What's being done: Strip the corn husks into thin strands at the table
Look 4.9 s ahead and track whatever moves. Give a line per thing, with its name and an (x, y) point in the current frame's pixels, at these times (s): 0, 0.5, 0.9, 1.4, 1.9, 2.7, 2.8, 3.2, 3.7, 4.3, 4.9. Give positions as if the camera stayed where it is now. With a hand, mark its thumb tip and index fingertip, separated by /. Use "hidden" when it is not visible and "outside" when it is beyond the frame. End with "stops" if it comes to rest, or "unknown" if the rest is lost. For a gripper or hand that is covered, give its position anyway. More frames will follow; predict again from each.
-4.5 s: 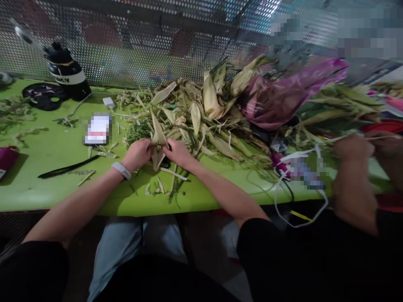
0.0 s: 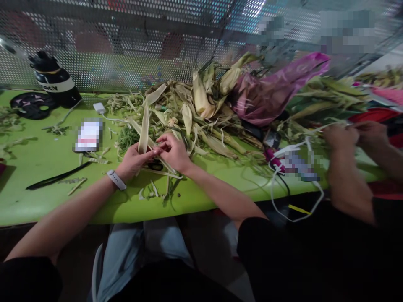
broad pale corn husk: (161, 156) (156, 158) (153, 158) (153, 162) (154, 165) (155, 162) (155, 163) (155, 163) (155, 164) (154, 161) (106, 129)
narrow pale corn husk piece: (144, 130) (149, 129) (153, 136) (157, 141) (158, 141) (157, 144) (157, 144) (156, 146) (157, 145) (164, 149) (185, 126)
left hand: (159, 152)/(155, 151) (155, 149)/(151, 150) (155, 156)/(155, 154) (156, 160)/(159, 158) (155, 163)/(159, 160) (156, 160)/(157, 159) (156, 160)/(156, 161) (155, 160)/(157, 160) (154, 162)/(157, 162) (151, 160)/(151, 162) (126, 157)/(125, 163)
right hand: (154, 149)/(158, 143) (153, 152)/(158, 150) (152, 153)/(156, 153) (153, 152)/(153, 157) (152, 156)/(149, 158) (156, 160)/(153, 161) (155, 161)/(152, 162) (156, 160)/(151, 161) (156, 160)/(152, 161) (158, 160)/(158, 163) (183, 128)/(182, 133)

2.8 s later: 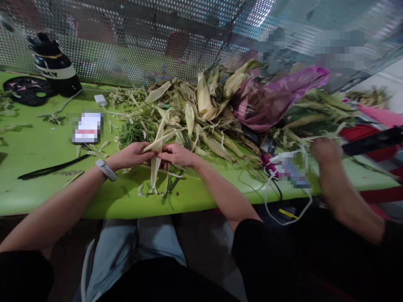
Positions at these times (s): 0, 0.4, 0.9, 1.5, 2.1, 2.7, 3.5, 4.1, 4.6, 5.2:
broad pale corn husk: (156, 159) (155, 160) (155, 161) (154, 158) (111, 119) (140, 135) (153, 136) (156, 135) (154, 147) (156, 143)
narrow pale corn husk piece: (159, 141) (158, 142) (159, 142) (165, 146) (188, 125) hidden hidden hidden hidden hidden
left hand: (157, 157)/(157, 157) (157, 157)/(158, 157) (156, 159)/(158, 159) (152, 156)/(151, 159) (130, 150)/(127, 157) (153, 139)/(162, 138) (151, 142)/(148, 142) (150, 145)/(149, 143) (158, 147)/(150, 148) (155, 148)/(152, 149)
right hand: (156, 158)/(153, 158) (157, 157)/(152, 158) (157, 156)/(153, 158) (158, 157)/(158, 160) (185, 127)/(184, 132) (148, 157)/(150, 156) (151, 148)/(161, 154) (148, 157)/(152, 154) unknown

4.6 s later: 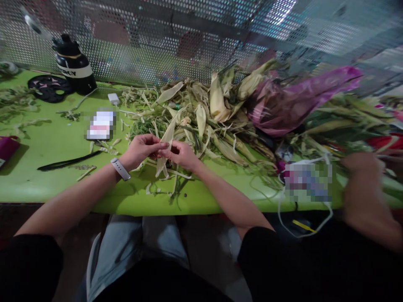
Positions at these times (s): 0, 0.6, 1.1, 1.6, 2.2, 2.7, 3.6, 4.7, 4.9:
broad pale corn husk: (166, 146) (167, 142) (166, 148) (165, 150) (165, 146) (166, 146) (163, 140) (153, 131) (154, 135)
left hand: (169, 146)/(161, 147) (166, 147)/(162, 148) (165, 149)/(162, 153) (165, 150)/(160, 154) (162, 150)/(158, 153) (162, 150)/(158, 154) (159, 144)/(158, 147) (159, 137)/(152, 141) (158, 139)/(153, 141)

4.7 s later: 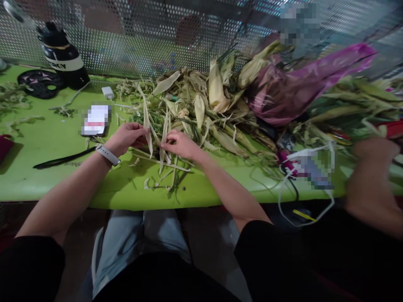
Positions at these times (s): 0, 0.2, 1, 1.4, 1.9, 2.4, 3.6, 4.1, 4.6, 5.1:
broad pale corn husk: (147, 124) (149, 128) (146, 115) (152, 119) (150, 114) (145, 107) (167, 128) (170, 128) (170, 132) (171, 132)
thin corn husk strand: (164, 141) (162, 141) (168, 124) (168, 124) (168, 124) (168, 124) hidden hidden hidden hidden
left hand: (154, 131)/(147, 134) (154, 132)/(148, 135) (152, 124)/(149, 125) (156, 127)/(151, 123) (159, 129)/(157, 127) (155, 124)/(153, 130) (166, 145)/(163, 149) (167, 151)/(165, 155) (167, 152)/(166, 155) (166, 146)/(168, 151)
right hand: (159, 146)/(164, 148) (160, 145)/(164, 149) (179, 132)/(184, 136) (154, 145)/(159, 147) (156, 137)/(161, 143) (173, 138)/(176, 141) (168, 131)/(173, 131) (170, 126)/(174, 129) stops

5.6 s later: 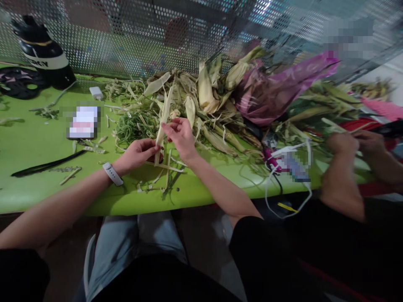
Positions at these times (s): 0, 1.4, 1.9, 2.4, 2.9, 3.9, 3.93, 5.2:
broad pale corn husk: (164, 123) (161, 114) (162, 117) (165, 116) (171, 119) (143, 129) (143, 129) (151, 116)
left hand: (163, 149)/(160, 153) (159, 142)/(159, 145) (158, 142)/(162, 144) (158, 143)/(159, 142) (156, 139)/(156, 142) (127, 121)/(128, 118) (125, 120)/(127, 117) (139, 120)/(142, 121)
right hand: (162, 126)/(168, 125) (155, 137)/(158, 139) (157, 137)/(160, 139) (157, 135)/(162, 136) (163, 127)/(166, 131) (163, 140)/(155, 147) (163, 140)/(154, 147) (157, 131)/(160, 140)

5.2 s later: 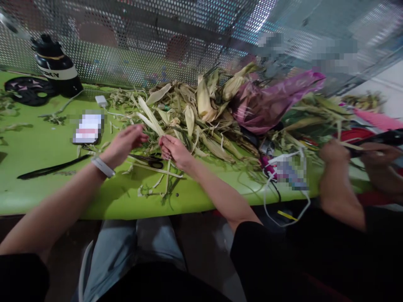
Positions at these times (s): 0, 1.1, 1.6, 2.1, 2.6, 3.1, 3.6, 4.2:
broad pale corn husk: (153, 122) (139, 117) (113, 99) (122, 103) (128, 107) (132, 110) (135, 114) (138, 112)
left hand: (142, 127)/(144, 127) (140, 126)/(140, 128) (118, 112)/(122, 112) (126, 115)/(127, 117) (131, 119)/(132, 121) (136, 122)/(136, 125) (139, 127)/(138, 130) (140, 126)/(137, 131)
right hand: (158, 137)/(161, 145) (154, 144)/(155, 154) (158, 152)/(152, 148) (160, 144)/(156, 144) (155, 144)/(159, 147) (156, 142)/(160, 147) (158, 135)/(162, 135) (160, 130)/(164, 130)

